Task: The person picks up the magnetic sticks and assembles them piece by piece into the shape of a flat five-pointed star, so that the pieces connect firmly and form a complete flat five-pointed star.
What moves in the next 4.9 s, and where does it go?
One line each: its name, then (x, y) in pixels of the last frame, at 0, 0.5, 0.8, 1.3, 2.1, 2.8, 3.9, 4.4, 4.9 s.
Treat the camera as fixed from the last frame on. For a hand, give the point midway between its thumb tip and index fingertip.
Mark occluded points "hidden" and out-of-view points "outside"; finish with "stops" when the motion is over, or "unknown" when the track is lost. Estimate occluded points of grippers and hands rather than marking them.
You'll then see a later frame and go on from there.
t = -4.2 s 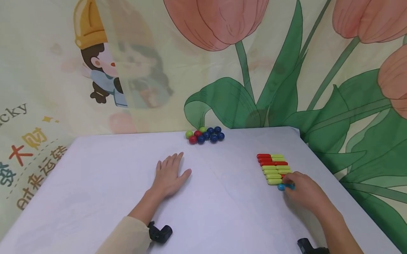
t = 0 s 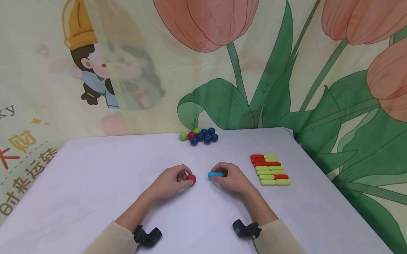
light blue magnetic stick: (216, 174) (211, 178) (209, 179) (208, 179) (204, 177) (197, 174) (188, 168) stops
red magnetic ball: (191, 179) (194, 181) (195, 181) (195, 181) (197, 185) (199, 186) (192, 179) stops
left hand: (191, 180) (193, 181) (194, 181) (194, 181) (198, 186) (201, 187) (194, 181) stops
right hand: (210, 176) (205, 179) (203, 181) (203, 181) (204, 176) (201, 174) (231, 169) (251, 172) (268, 182)

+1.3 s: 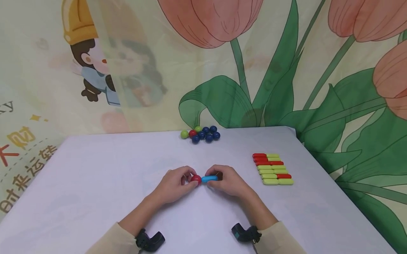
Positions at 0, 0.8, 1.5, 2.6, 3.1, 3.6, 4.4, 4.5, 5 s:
light blue magnetic stick: (210, 179) (206, 176) (199, 173) (190, 166) stops
left hand: (196, 180) (199, 186) (203, 186) (196, 180) stops
right hand: (205, 180) (206, 175) (203, 173) (233, 169) (254, 172) (271, 182) (271, 188) (271, 188) (264, 181)

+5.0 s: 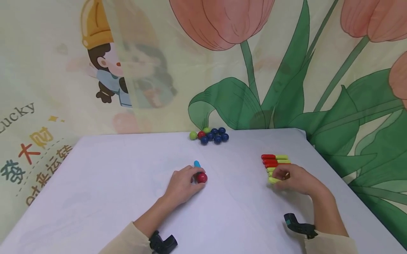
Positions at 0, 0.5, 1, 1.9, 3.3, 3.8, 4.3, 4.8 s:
lime green magnetic stick: (275, 181) (255, 168) (232, 166) (211, 172) stops
right hand: (273, 183) (253, 171) (230, 169) (209, 175) (219, 144) stops

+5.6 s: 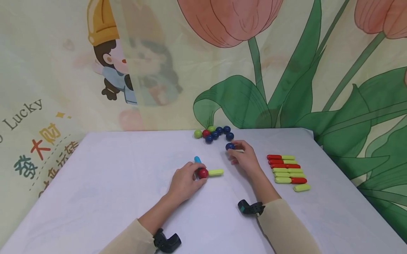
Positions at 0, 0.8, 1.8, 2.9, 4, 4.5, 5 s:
dark blue magnetic ball: (230, 147) (234, 159) (228, 170) stops
right hand: (229, 146) (231, 158) (226, 171) (250, 169) (296, 175) (303, 188) (301, 186)

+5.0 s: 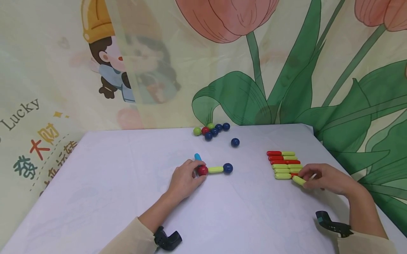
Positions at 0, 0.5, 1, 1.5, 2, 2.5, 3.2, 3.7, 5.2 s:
red magnetic ball: (203, 171) (203, 170) (202, 171) (203, 170) (203, 170) (202, 171) (201, 169) (197, 167) (196, 165)
lime green magnetic stick: (216, 169) (216, 169) (216, 169) (216, 169) (216, 169) (216, 169) (213, 170) (208, 174) (201, 176)
lime green magnetic stick: (300, 181) (293, 172) (270, 156) (249, 155) (238, 156) (232, 155) (231, 164) (229, 177) (220, 189)
dark blue magnetic ball: (228, 168) (228, 168) (228, 168) (228, 168) (228, 168) (228, 168) (226, 172) (218, 182) (206, 188)
left hand: (204, 172) (204, 172) (204, 172) (204, 171) (204, 171) (205, 171) (203, 169) (199, 165) (198, 163)
right hand: (301, 182) (291, 172) (268, 157) (247, 156) (236, 154) (230, 153) (232, 158) (232, 174) (236, 140)

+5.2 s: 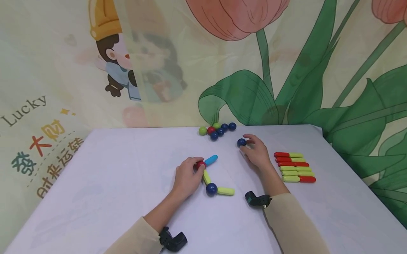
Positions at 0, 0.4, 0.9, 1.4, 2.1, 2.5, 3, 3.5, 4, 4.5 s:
dark blue magnetic ball: (242, 143) (241, 143) (229, 151) (224, 155) stops
right hand: (242, 141) (240, 142) (228, 150) (222, 155) (231, 150) (243, 151) (266, 157) (281, 161) (290, 178) (291, 182)

